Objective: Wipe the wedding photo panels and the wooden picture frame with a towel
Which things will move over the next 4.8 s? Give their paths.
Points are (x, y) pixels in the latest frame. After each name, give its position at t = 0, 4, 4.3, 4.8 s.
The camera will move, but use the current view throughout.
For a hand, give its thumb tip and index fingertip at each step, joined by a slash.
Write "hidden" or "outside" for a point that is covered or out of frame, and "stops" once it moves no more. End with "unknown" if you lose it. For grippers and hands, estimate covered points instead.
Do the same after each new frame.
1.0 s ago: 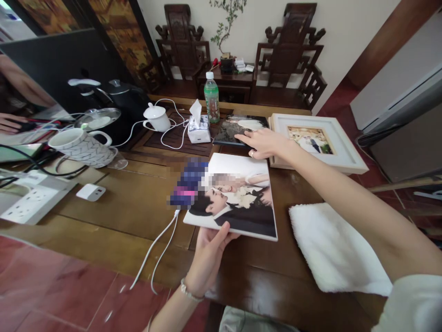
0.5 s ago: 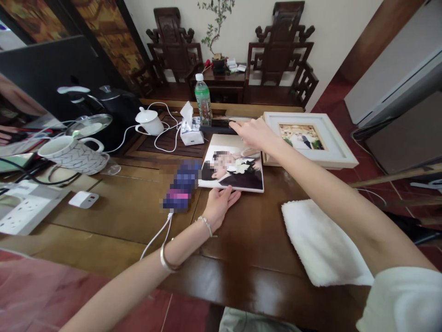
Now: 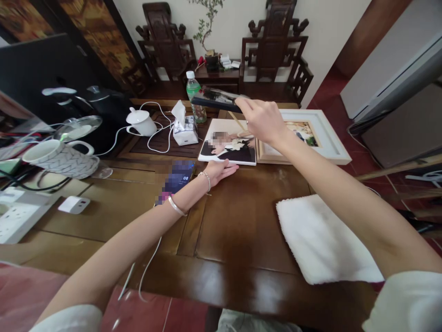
dark wedding photo panel of a bride in a gown: (227, 101) hidden hidden (283, 230)
white folded towel: (321, 240) outside outside (321, 233)
right hand: (247, 111)/(236, 106) outside outside (305, 261)/(299, 262)

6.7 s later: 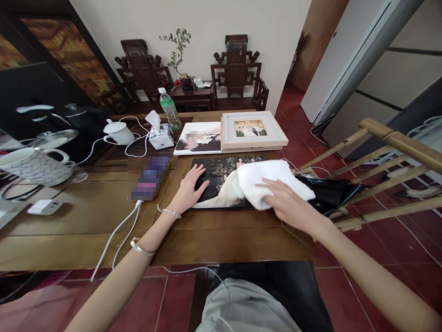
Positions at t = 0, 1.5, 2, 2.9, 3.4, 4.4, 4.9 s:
white folded towel: (271, 183) (254, 163) (258, 196) (253, 194) (238, 162) (223, 176) (250, 168)
left hand: (208, 182)/(208, 170) (205, 176)/(207, 165) (206, 175)/(207, 165) (206, 176)/(208, 165) (205, 176)/(208, 164) (192, 164)/(196, 154) (208, 178)/(210, 167)
right hand: (280, 202)/(262, 204) (256, 180)/(240, 177) (260, 218)/(247, 223) (254, 217)/(240, 219) (235, 180)/(221, 176) (223, 194)/(209, 196) (249, 182)/(234, 178)

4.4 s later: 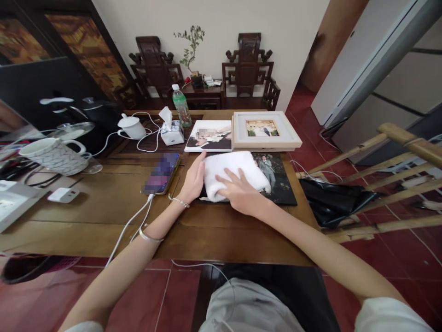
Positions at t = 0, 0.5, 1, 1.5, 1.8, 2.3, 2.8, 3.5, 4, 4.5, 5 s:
white folded towel: (234, 175) (263, 169) (237, 155) (290, 192) (287, 188) (278, 165) (283, 186) (281, 179) (272, 154) (287, 193) (264, 165)
left hand: (205, 162)/(208, 151) (218, 176)/(220, 166) (218, 176)/(220, 166) unknown
right hand: (233, 193)/(218, 194) (261, 183)/(245, 178) (235, 160)/(223, 155) (295, 214)/(277, 212) (293, 208)/(275, 206) (280, 182)/(265, 178) (289, 207)/(274, 209) (289, 189)/(275, 191) (272, 156)/(264, 157) (299, 207)/(281, 209) (262, 180)/(246, 174)

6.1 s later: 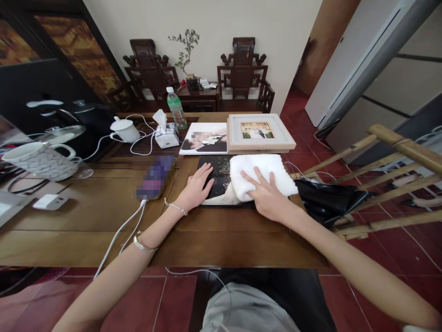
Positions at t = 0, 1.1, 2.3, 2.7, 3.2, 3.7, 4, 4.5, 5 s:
white folded towel: (261, 176) (252, 206) (258, 201) (240, 167) (250, 191) (214, 160) (241, 160) (286, 187) (267, 163)
left hand: (213, 180)/(215, 169) (212, 179)/(215, 168) (212, 180)/(215, 168) (207, 172)/(209, 161) (214, 179)/(216, 167) (214, 183)/(218, 174) (214, 183)/(217, 171) (214, 185)/(216, 173) (213, 182)/(215, 169)
right hand: (263, 199)/(247, 199) (247, 233)/(235, 233) (265, 230)/(245, 229) (233, 187)/(219, 180) (253, 214)/(234, 212) (208, 165)/(200, 166) (238, 164)/(230, 165) (288, 204)/(274, 200) (274, 173)/(260, 170)

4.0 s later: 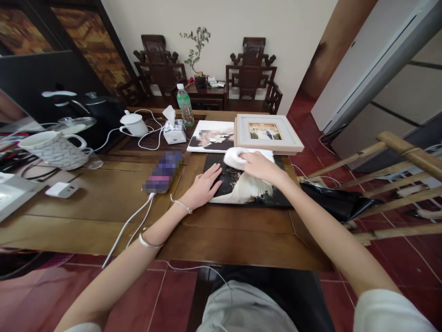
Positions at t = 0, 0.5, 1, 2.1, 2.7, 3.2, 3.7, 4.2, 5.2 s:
white folded towel: (249, 160) (293, 188) (274, 164) (269, 171) (267, 174) (263, 190) (247, 157) (261, 208) (259, 204)
right hand: (245, 163)/(237, 164) (294, 206)/(279, 201) (281, 174)/(266, 171) (275, 184)/(260, 182) (270, 188)/(252, 186) (262, 206)/(245, 203) (245, 162)/(236, 163) (258, 233)/(236, 226) (260, 229)/(239, 226)

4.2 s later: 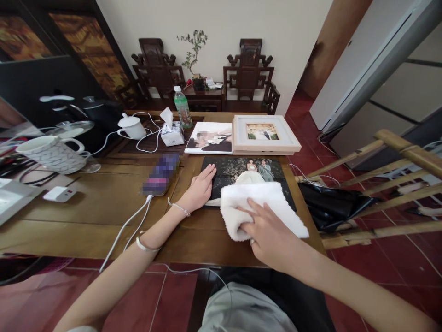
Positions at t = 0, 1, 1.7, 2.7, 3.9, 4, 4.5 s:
white folded towel: (259, 209) (257, 205) (229, 184) (225, 159) (271, 169) (272, 164) (281, 179)
left hand: (211, 182)/(219, 170) (214, 181)/(219, 170) (199, 162)/(205, 154) (216, 181)/(222, 172) stops
right hand: (256, 234)/(234, 228) (258, 230)/(238, 227) (227, 205)/(213, 207) (221, 163)/(212, 163) (284, 180)/(273, 182) (281, 169)/(272, 170) (291, 196)/(277, 195)

